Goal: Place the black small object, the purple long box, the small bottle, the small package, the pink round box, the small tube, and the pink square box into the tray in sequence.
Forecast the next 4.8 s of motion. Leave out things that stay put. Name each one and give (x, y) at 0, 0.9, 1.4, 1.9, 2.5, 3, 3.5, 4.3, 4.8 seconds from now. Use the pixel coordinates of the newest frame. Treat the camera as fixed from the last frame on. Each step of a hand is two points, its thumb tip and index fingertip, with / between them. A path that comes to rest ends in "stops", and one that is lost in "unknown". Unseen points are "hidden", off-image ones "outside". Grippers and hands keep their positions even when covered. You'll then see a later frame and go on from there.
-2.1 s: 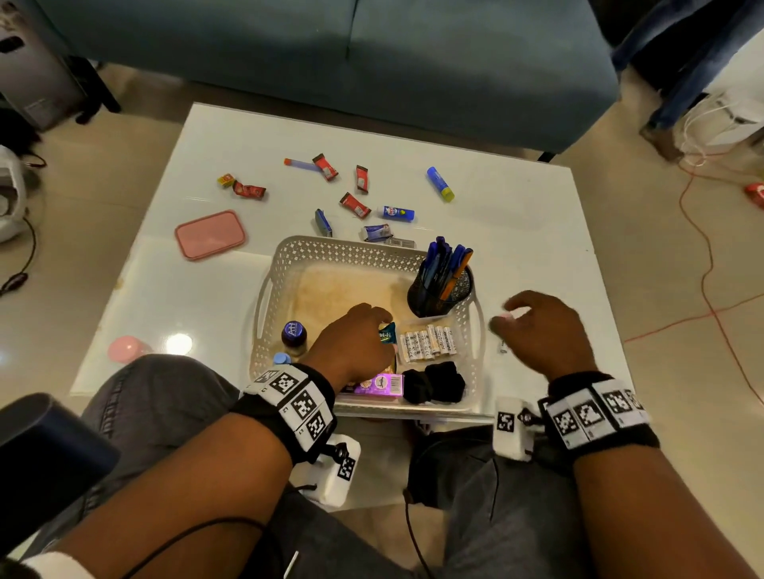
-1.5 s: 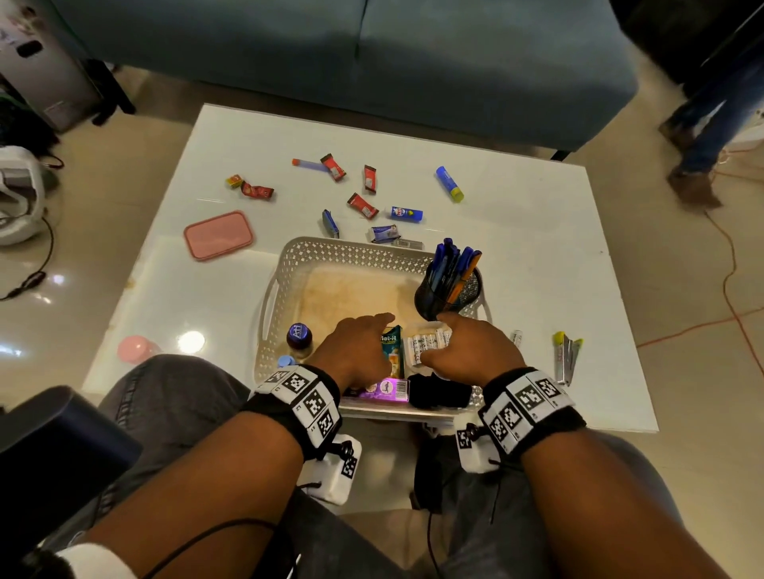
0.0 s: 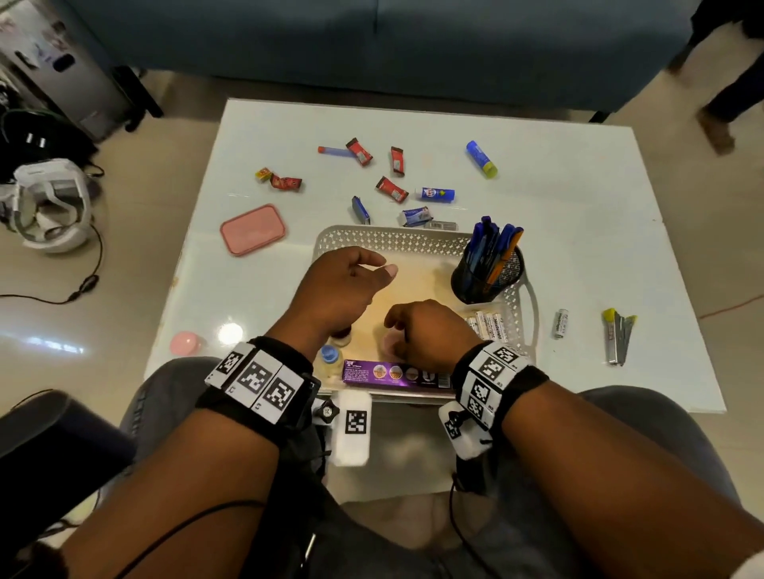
pink round box: (184, 344) (198, 344) (365, 302) (381, 322) (363, 341) stops
white battery: (561, 322) (561, 322) (561, 322) (561, 322) (561, 322) (561, 322) (531, 320) (482, 316) (501, 328)
left hand: (394, 260)/(387, 261) (211, 358)/(202, 333) (368, 314)/(382, 283) (336, 231)/(329, 231) (359, 226)/(349, 232) (389, 229)/(378, 235) (387, 224)/(377, 232) (405, 243)/(391, 245) (400, 242)/(387, 242)
right hand: (390, 342)/(388, 322) (418, 333)/(423, 313) (389, 303)/(392, 294) (378, 321)/(387, 308) (369, 338)/(372, 328) (594, 229)/(595, 244) (560, 312)/(571, 326) (468, 332)/(469, 310) (500, 312)/(500, 313)

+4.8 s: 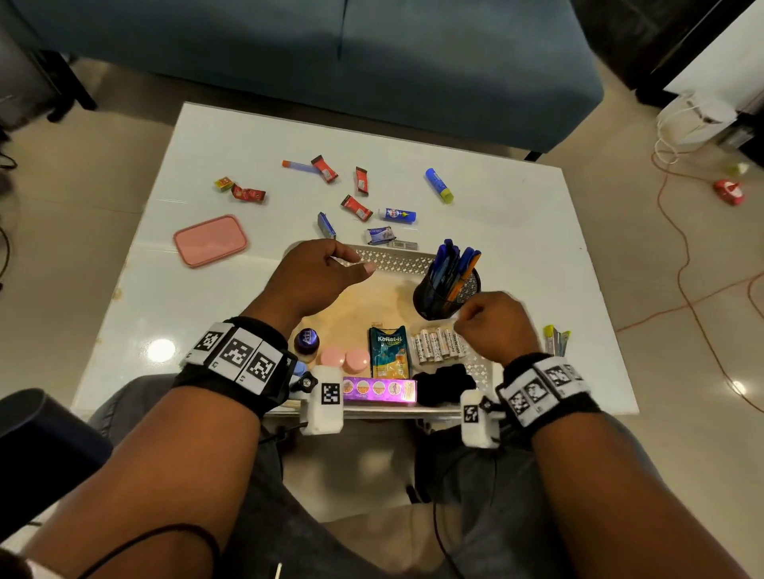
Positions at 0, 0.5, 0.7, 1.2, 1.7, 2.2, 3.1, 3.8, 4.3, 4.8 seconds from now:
silver tubes with yellow tips: (555, 340) (555, 336) (549, 335) (488, 250) (391, 290) (397, 285) stops
small blue and white box: (378, 235) (378, 235) (378, 235) (378, 235) (378, 235) (378, 235) (378, 235) (378, 235) (378, 235) (393, 221)
left hand: (373, 260)/(359, 260) (377, 261)/(362, 262) (374, 259)/(360, 259) (367, 242)/(353, 245) (363, 242)/(351, 241) (366, 245)/(354, 245) (342, 208)/(326, 198) (332, 246)/(318, 224) (374, 212)/(384, 212) (388, 230)/(388, 215)
right hand: (461, 328)/(461, 329) (536, 347)/(562, 348) (538, 363)/(546, 357) (495, 280)/(513, 269) (405, 302)/(403, 297) (389, 301)/(403, 305) (402, 295)/(404, 284) (413, 307)/(411, 293) stops

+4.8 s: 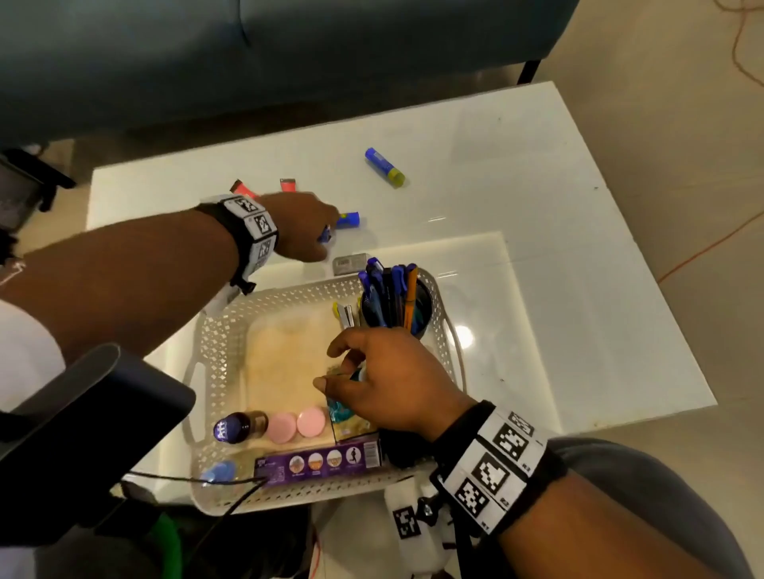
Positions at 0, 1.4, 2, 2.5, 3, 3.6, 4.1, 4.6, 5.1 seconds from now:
small blue and white box: hidden (239, 332) (219, 319) (229, 321) (241, 329) stops
small blue and white box: (326, 235) hidden hidden (247, 322) (270, 351) (269, 359) (265, 363) (277, 354) (279, 355)
small grey box: (350, 264) (315, 329) (327, 344) (326, 352) (335, 350) (309, 362) (309, 362) hidden hidden
left hand: (322, 249)/(321, 228) (291, 331)/(270, 338) (257, 301)/(252, 316) (276, 312)/(262, 310) (272, 330)/(270, 320) (282, 335)/(267, 327) (278, 337)/(268, 321) (285, 333)/(276, 317) (287, 341)/(278, 319)
right hand: (316, 377)/(326, 349) (303, 327)/(311, 341) (326, 347)/(319, 313) (327, 358)/(316, 332) (339, 360)/(333, 326) (260, 387)/(266, 326) (255, 389)/(263, 333) (269, 393)/(268, 328) (275, 382)/(270, 321)

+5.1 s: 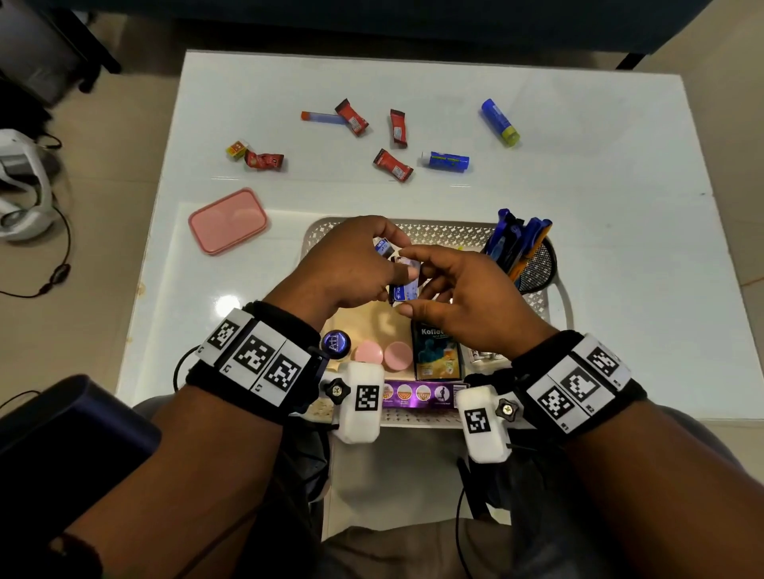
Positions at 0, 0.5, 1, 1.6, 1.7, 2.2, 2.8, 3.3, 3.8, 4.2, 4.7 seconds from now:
small blue and white box: (383, 247) (383, 250) (370, 237) (381, 251) (385, 254) (397, 255) (415, 268) (423, 271) stops
small blue and white box: (406, 282) (405, 286) (411, 300) (413, 297) (413, 297) (414, 300) (422, 297) stops
small dark bottle with purple cap: (335, 344) (335, 344) (335, 344) (335, 344) (335, 344) (335, 344) (335, 344) (335, 344) (337, 327) (322, 335) (332, 340)
left hand: (417, 269)/(409, 247) (413, 271)/(406, 249) (415, 232)/(387, 235) (394, 273)/(401, 251) (392, 277)/(405, 254) (391, 259)/(390, 260) (411, 256)/(410, 252) (417, 267)/(418, 258) (403, 318)/(364, 300) (371, 322)/(370, 305) (335, 349)/(321, 315)
right hand: (400, 307)/(400, 247) (400, 308)/(398, 247) (410, 317)/(404, 278) (412, 303)/(410, 264) (409, 294)/(409, 263) (430, 319)/(421, 293) (441, 330)/(430, 295) (444, 332)/(434, 296) (442, 327)/(434, 286) stops

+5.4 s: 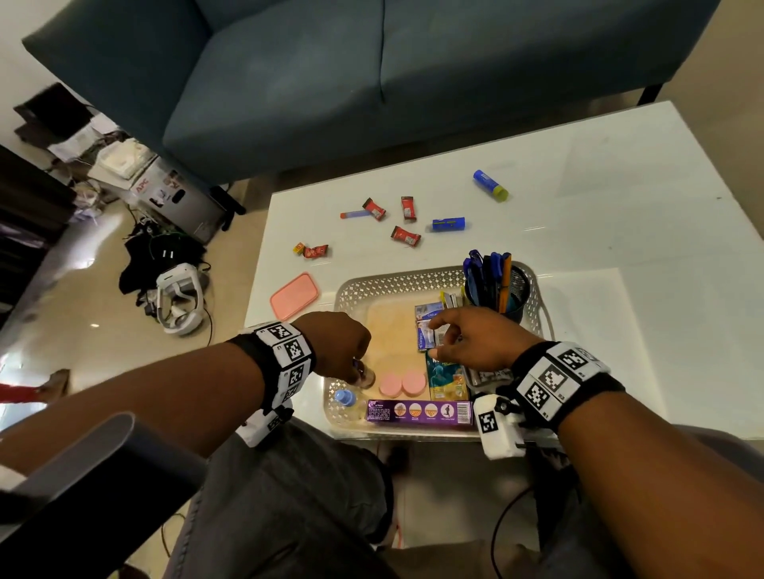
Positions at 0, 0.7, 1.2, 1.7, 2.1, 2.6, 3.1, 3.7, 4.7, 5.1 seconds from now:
red candy packet: (375, 209) (375, 209) hidden hidden hidden hidden (369, 210) (355, 221) (379, 355) (375, 358)
left hand: (361, 376)/(354, 353) (386, 312)/(365, 293) (412, 240)/(415, 223) (401, 214)/(396, 209) (416, 204)/(396, 207) (391, 210)/(367, 207) (378, 219)/(355, 221) (367, 224)/(368, 241) (349, 291)/(362, 288) (376, 298)/(375, 299)
right hand: (428, 350)/(426, 321) (423, 355)/(423, 324) (409, 329)/(404, 297) (407, 338)/(405, 308) (408, 341)/(406, 312) (407, 342)/(405, 312) (407, 347)/(406, 316) (407, 323)/(409, 309) (416, 355)/(413, 350) (415, 357)/(407, 345)

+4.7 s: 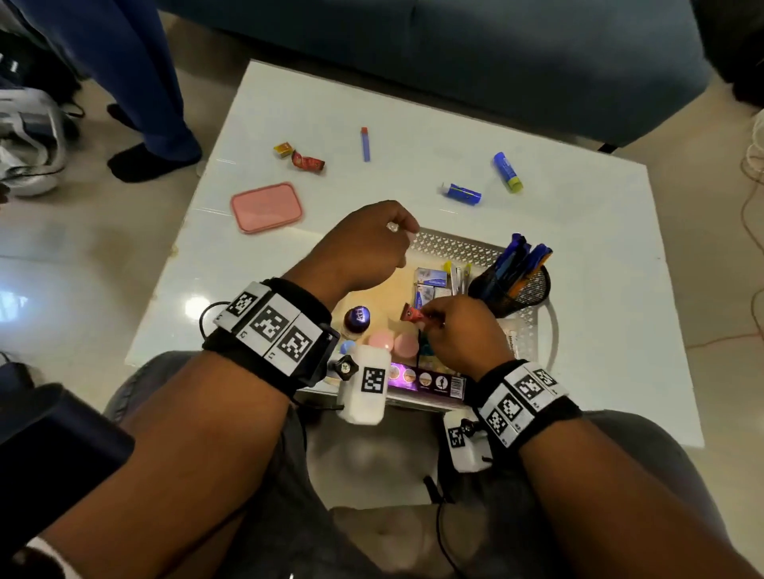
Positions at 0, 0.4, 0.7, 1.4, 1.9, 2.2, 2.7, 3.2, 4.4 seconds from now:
red candy packet: hidden hidden (418, 271) (413, 305) (400, 319) stops
left hand: (401, 232)/(417, 234) (433, 251)/(428, 251) (432, 255)/(429, 256) (437, 237)/(414, 248) (414, 226)/(426, 238) (402, 244)/(435, 221) (429, 242)/(444, 219) (444, 226)/(430, 218) (364, 150)/(349, 153)
right hand: (424, 320)/(417, 314) (421, 322)/(409, 306) (435, 277)/(428, 277) (421, 311)/(418, 297) (409, 330)/(409, 323) (428, 285)/(415, 284) (427, 260)/(421, 254) (426, 305)/(414, 297) (432, 297)/(429, 277)

